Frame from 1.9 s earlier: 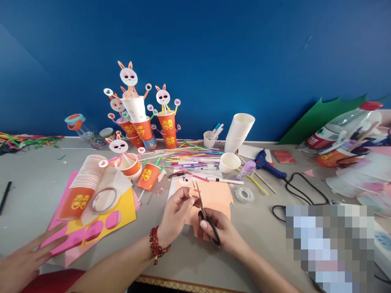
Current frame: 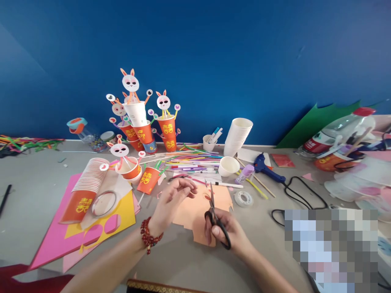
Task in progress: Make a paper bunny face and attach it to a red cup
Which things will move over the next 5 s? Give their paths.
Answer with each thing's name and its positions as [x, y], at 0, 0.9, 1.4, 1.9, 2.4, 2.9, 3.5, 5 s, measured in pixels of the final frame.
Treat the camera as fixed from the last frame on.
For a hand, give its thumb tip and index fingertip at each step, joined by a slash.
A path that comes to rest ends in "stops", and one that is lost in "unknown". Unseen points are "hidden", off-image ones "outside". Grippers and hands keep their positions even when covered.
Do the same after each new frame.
black-handled scissors: [213, 215] [222, 218] [222, 219] [224, 216] [226, 216] [226, 215] [225, 215] [256, 271]
stack of white paper cups: [237, 137] [237, 136] [239, 133] [241, 135] [238, 135] [245, 135] [240, 138] outside
left hand: [190, 188]/[194, 190] [230, 135]/[232, 133] [229, 135]/[228, 135] [240, 138]/[238, 134] [239, 139]/[236, 132] [244, 144]/[244, 124] [241, 134]/[233, 120] outside
right hand: [211, 229]/[210, 230] [222, 240]/[213, 231] [221, 240]/[212, 230] [224, 239]/[215, 231] [225, 237]/[215, 228] [225, 237]/[216, 228] [224, 236]/[215, 226] outside/[230, 267]

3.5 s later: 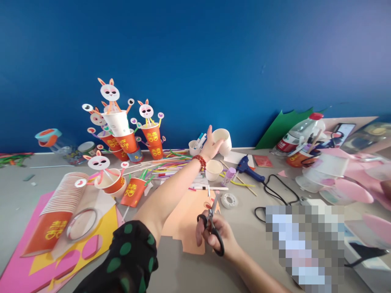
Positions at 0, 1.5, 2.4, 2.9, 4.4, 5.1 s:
black-handled scissors: [210, 221] [239, 274] [197, 224] [191, 228] stops
stack of white paper cups: [222, 142] outside hidden hidden hidden hidden
small orange paper bunny ear: [207, 205] hidden [188, 207] [180, 207] [175, 208] [174, 207]
left hand: [222, 139]/[215, 126] [355, 153]/[342, 133] [182, 213]/[189, 212] [178, 210]/[184, 211] [177, 208]/[178, 215] [176, 208]/[177, 215]
right hand: [209, 243]/[202, 233] outside/[215, 275] [190, 237]/[193, 237] [183, 241]/[187, 242] [184, 241]/[190, 245] [184, 241]/[192, 246]

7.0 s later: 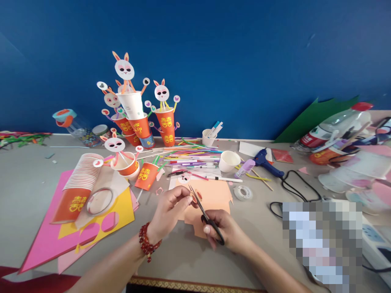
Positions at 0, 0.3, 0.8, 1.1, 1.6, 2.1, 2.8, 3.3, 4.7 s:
black-handled scissors: [206, 217] [206, 217] [206, 217] [206, 217] [205, 218] [205, 218] [205, 219] [205, 219] [231, 199]
small orange paper bunny ear: [191, 193] [191, 193] [191, 193] [191, 193] [191, 194] [191, 194] [191, 193] [191, 193] [204, 211]
small orange paper bunny ear: [199, 195] [199, 195] [199, 195] [199, 195] [199, 195] [199, 195] [199, 195] [199, 195] [191, 201]
right hand: [202, 226]/[209, 234] [202, 226]/[209, 234] [202, 226]/[209, 233] [202, 226]/[209, 233] [201, 229]/[207, 235] [202, 228]/[208, 235] [202, 227]/[208, 235] [203, 226]/[210, 236] [223, 198]/[222, 208]

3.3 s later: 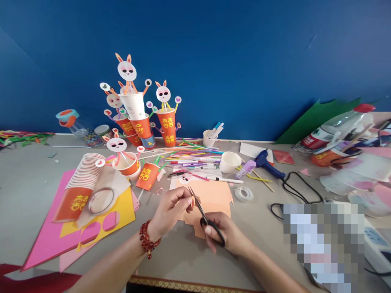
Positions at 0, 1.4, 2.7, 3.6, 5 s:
black-handled scissors: [205, 219] [231, 200] [224, 197] [227, 197] [203, 214]
small orange paper bunny ear: [191, 194] [204, 211] hidden [205, 207] [192, 192]
left hand: [191, 198]/[190, 208] [189, 197]/[189, 202] [201, 210]/[204, 212] [207, 206]/[200, 203] [192, 194]/[190, 199]
right hand: [203, 226]/[210, 236] [224, 199]/[222, 209] [213, 199]/[217, 206] [211, 205]/[215, 201] [199, 223]/[199, 228]

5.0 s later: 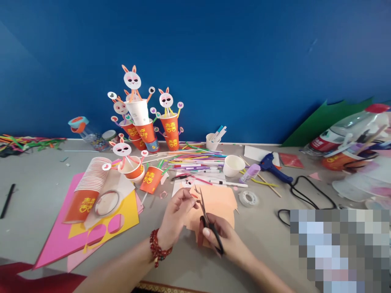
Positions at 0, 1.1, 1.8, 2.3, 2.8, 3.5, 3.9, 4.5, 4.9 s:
right hand: [201, 228]/[202, 234] [203, 227]/[204, 234] [203, 227]/[205, 235] [204, 227]/[208, 235] [204, 229]/[209, 237] [205, 228]/[211, 238] [205, 229]/[213, 238] stops

